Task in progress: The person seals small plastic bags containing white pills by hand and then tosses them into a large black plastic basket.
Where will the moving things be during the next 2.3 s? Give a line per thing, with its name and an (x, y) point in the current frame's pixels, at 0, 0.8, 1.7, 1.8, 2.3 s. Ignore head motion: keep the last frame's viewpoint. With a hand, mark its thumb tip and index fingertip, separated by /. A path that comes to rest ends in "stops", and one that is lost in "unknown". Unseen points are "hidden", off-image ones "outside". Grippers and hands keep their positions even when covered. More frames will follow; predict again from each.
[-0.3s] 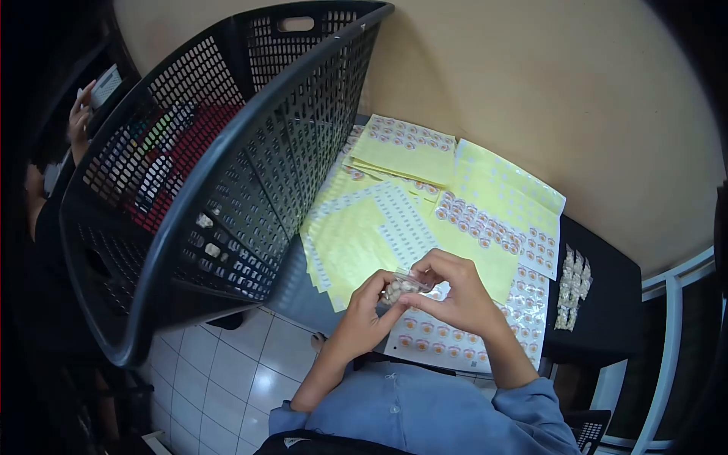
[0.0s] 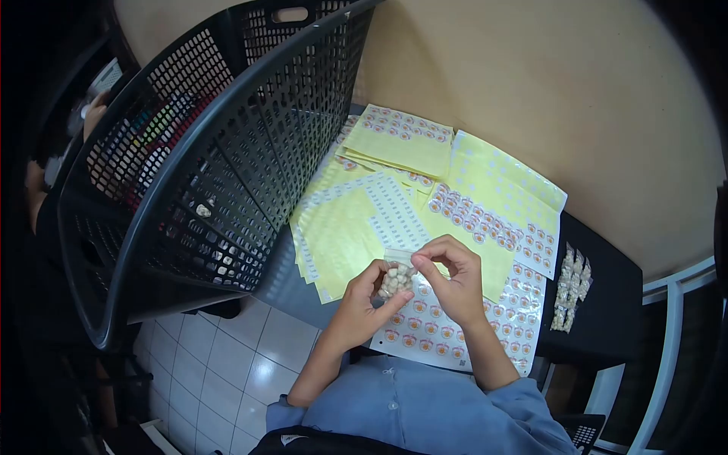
small clear plastic bag of white pills: (396, 276) (356, 257) (353, 254) (355, 255) (373, 248)
left hand: (406, 294)/(400, 271) (363, 251)/(363, 242) (360, 245)/(358, 242) (361, 244)/(361, 240) (360, 236)/(368, 236)
right hand: (413, 263)/(414, 258) (369, 249)/(370, 243) (364, 248)/(368, 243) (367, 247)/(371, 243) (388, 245)/(391, 242)

